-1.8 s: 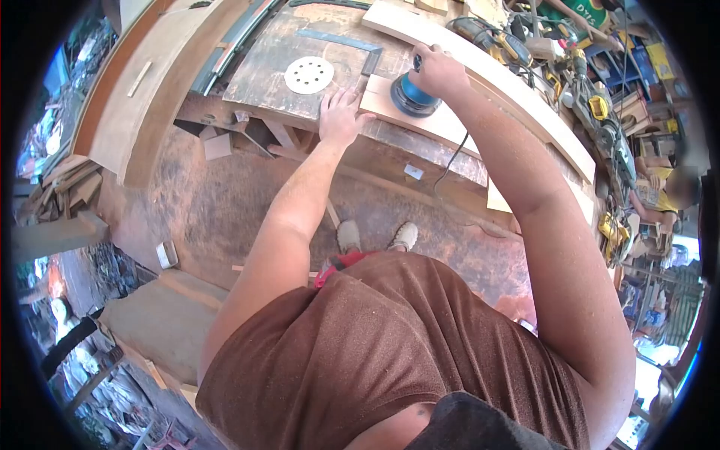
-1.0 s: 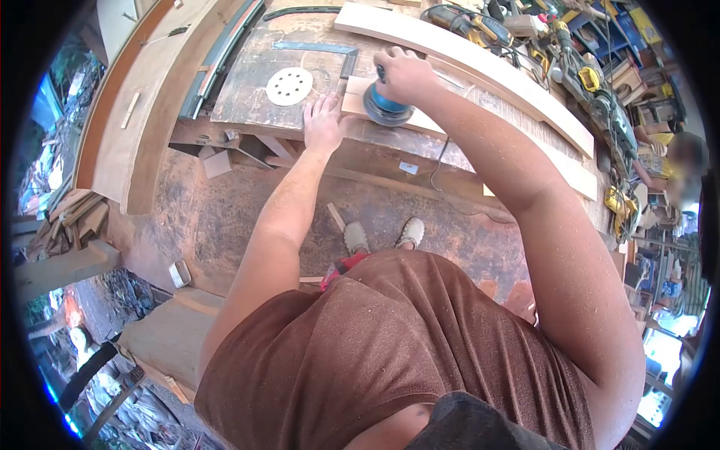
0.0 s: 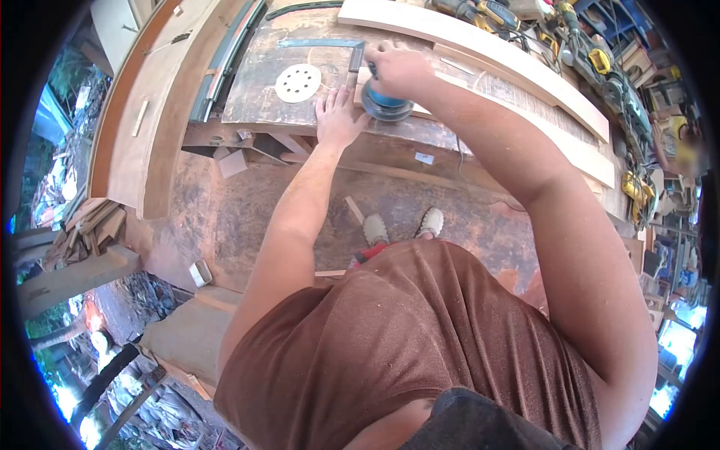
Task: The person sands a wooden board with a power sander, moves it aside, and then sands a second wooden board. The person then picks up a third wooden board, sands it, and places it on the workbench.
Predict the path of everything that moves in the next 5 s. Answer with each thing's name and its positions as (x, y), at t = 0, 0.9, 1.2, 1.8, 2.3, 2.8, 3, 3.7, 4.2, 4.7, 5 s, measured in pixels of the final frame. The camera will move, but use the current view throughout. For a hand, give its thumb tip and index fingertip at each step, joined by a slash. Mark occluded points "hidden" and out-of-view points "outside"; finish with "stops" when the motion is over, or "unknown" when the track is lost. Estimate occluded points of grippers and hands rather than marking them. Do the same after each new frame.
teal and black corded orbital sander: (387, 96) (475, 104) (519, 124) (490, 118) (402, 69) (504, 103) (540, 118) (608, 165) (625, 178) (616, 170) (596, 157)
left hand: (369, 112)/(349, 89) (366, 89)/(344, 70) (414, 90)/(395, 64) (467, 126)/(457, 76) (401, 87)/(395, 71) (513, 119)/(507, 102) (548, 133)/(542, 115) (609, 177)/(609, 164) (625, 191)/(625, 177) (617, 184)/(617, 168) (600, 172)/(594, 151)
right hand: (377, 76)/(368, 55) (477, 84)/(479, 63) (525, 105)/(533, 88) (495, 94)/(494, 75) (414, 82)/(420, 47) (555, 232)/(546, 218) (580, 245)/(576, 234) (593, 260)/(588, 259) (612, 262)/(609, 257) (612, 255)/(609, 252) (611, 235)/(609, 232)

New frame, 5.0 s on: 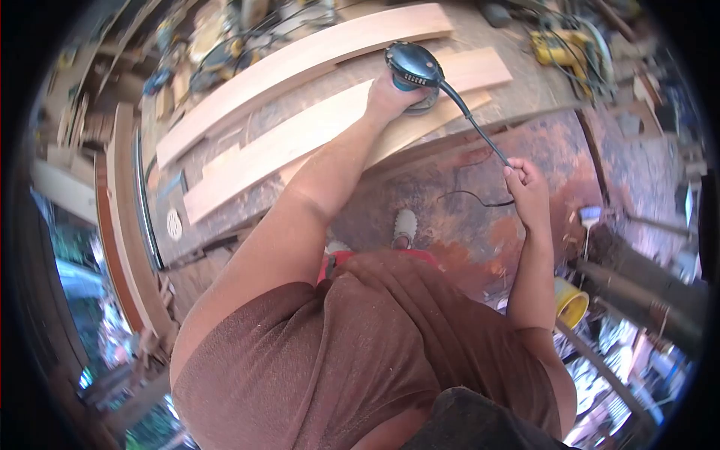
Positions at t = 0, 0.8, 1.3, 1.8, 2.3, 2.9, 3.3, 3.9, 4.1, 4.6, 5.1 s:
teal and black corded orbital sander: (413, 75) (222, 170) (178, 209) (183, 190) (179, 193) (213, 164) (259, 138) (375, 73) (438, 59) (486, 53) (309, 117)
left hand: (429, 90)/(408, 69) (232, 175)/(218, 166) (186, 210)/(175, 206) (192, 192)/(179, 187) (190, 191)/(178, 189) (224, 167)/(211, 161) (274, 143)/(257, 127) (386, 92)/(368, 64) (368, 109)/(348, 84) (258, 140)/(250, 138) (268, 170)/(249, 141)
right hand: (505, 167)/(503, 163) (294, 186)/(295, 183) (216, 216)/(219, 214) (223, 204)/(227, 201) (229, 201)/(230, 192) (260, 205)/(263, 191) (336, 191)/(345, 172) (360, 66)/(354, 39) (427, 40)/(427, 16) (483, 32)/(483, 9) (305, 105)/(288, 82)

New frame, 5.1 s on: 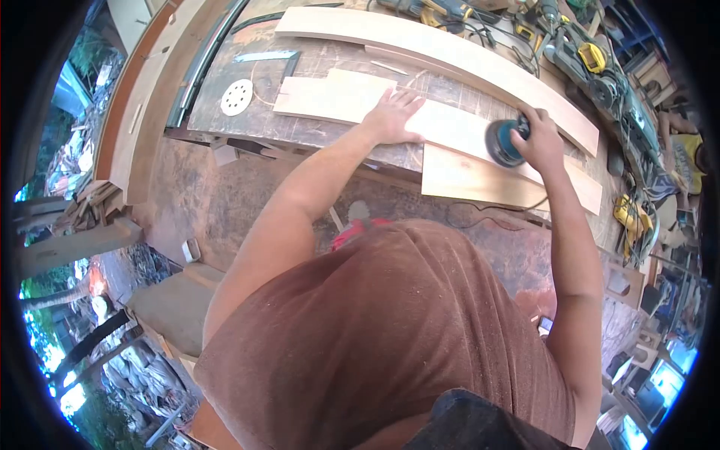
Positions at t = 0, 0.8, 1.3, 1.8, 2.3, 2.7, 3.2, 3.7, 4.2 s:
teal and black corded orbital sander: (511, 141) (605, 210) (617, 264) (620, 262) (622, 211) (610, 207) (606, 210) (593, 194) (565, 175)
long pale wooden board: (436, 121) (441, 111) (455, 127) (465, 125) (440, 116) (435, 113) (427, 117) (430, 122) (416, 122)
left hand: (419, 134)/(420, 95) (376, 105)/(399, 91) (454, 157)/(484, 123) (455, 133)/(467, 125) (477, 132)/(474, 107) (413, 112)/(419, 94) (372, 105)/(385, 92) (385, 116)/(394, 97) (292, 60)/(277, 64)
right hand: (517, 131)/(521, 103) (622, 210)/(641, 197) (632, 266)/(649, 259) (635, 262)/(650, 255) (640, 205)/(652, 193) (628, 199)/(639, 185) (625, 204)/(636, 189) (607, 182)/(621, 167) (579, 165)/(588, 143)

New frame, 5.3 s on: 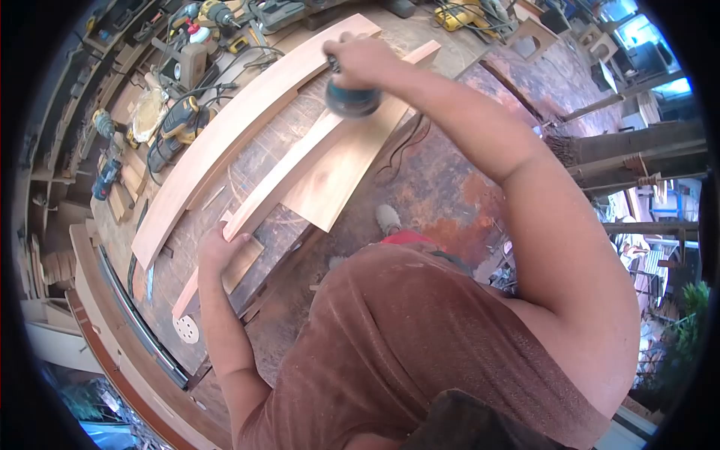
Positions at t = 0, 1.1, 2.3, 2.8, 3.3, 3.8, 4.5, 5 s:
teal and black corded orbital sander: (352, 90) (351, 96) (374, 62) (410, 42) (347, 78) (366, 59) (410, 37) (375, 51)
long pale wooden board: (287, 171) (286, 163) (314, 133) (323, 125) (301, 146) (307, 143) (313, 132) (316, 131)
left hand: (246, 234)/(231, 221) (321, 154)/(291, 120) (390, 77)/(364, 54) (357, 123)/(329, 99) (297, 167)/(274, 164) stops
right hand: (337, 69)/(329, 50) (333, 77)/(322, 57) (378, 68)/(384, 40) (396, 44)/(398, 37) (330, 90)/(337, 78) (348, 68)/(353, 59) (395, 39)/(397, 34) (363, 57)/(365, 44)

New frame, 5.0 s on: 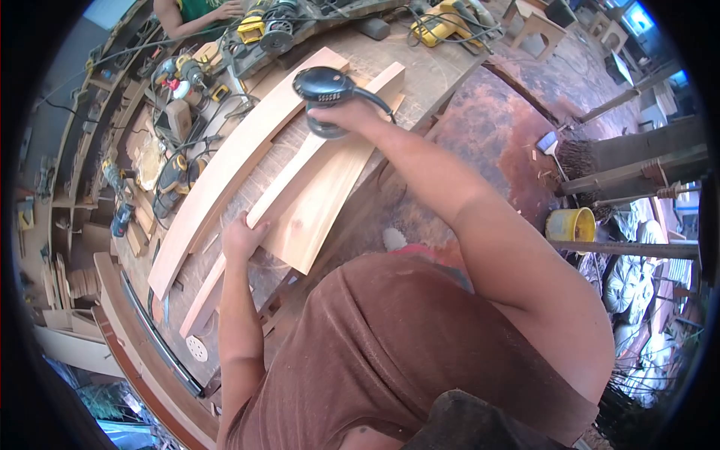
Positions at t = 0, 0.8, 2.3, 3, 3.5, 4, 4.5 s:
teal and black corded orbital sander: (326, 99) (393, 46) (345, 83) (390, 47) (365, 64) (312, 114) (259, 172)
long pale wooden board: (279, 191) (278, 191) (275, 190) (276, 188) (264, 202) (245, 225) (238, 242)
left hand: (268, 220)/(250, 218) (266, 221)/(250, 216) (266, 218)/(249, 213) (265, 217)/(250, 211) (264, 218)/(250, 210) (263, 217)/(249, 205) (220, 285)/(205, 278)
right hand: (311, 112)/(319, 91) (373, 48)/(385, 41) (326, 95)/(335, 82) (371, 52)/(383, 42) (345, 74)/(354, 59) (297, 131)/(300, 109) (251, 194)/(250, 169)

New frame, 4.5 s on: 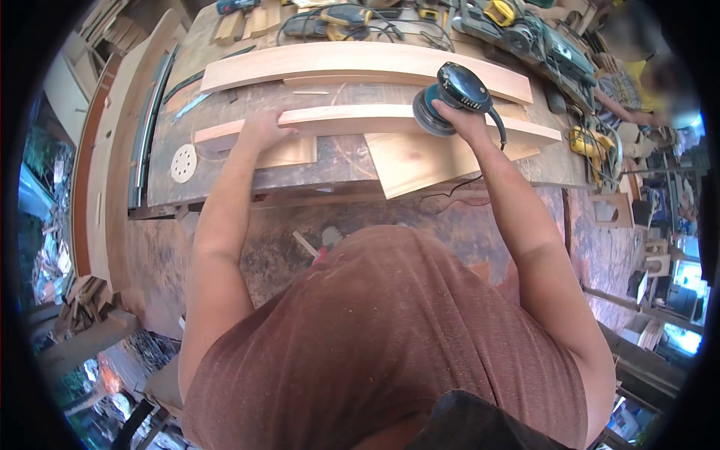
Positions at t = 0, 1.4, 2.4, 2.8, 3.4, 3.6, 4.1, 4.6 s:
teal and black corded orbital sander: (452, 98) (204, 117) (185, 125) (233, 110) (180, 128) (192, 125) (251, 103) (188, 122)
long pale wooden board: (369, 117) (330, 118) (313, 113) (324, 114) (315, 112) (319, 112) (325, 111) (329, 106)
left hand: (294, 130)/(284, 112) (228, 141)/(211, 138) (224, 142)/(210, 133) (225, 141)/(206, 135) (223, 142)/(210, 135) (225, 142)/(210, 136) (229, 141)/(212, 137) (226, 137)/(216, 136)
right hand: (433, 102)/(442, 87) (192, 132)/(199, 120) (177, 140)/(183, 131) (218, 128)/(229, 105) (169, 140)/(176, 131) (178, 139)/(188, 129) (233, 119)/(247, 100) (177, 139)/(189, 128)

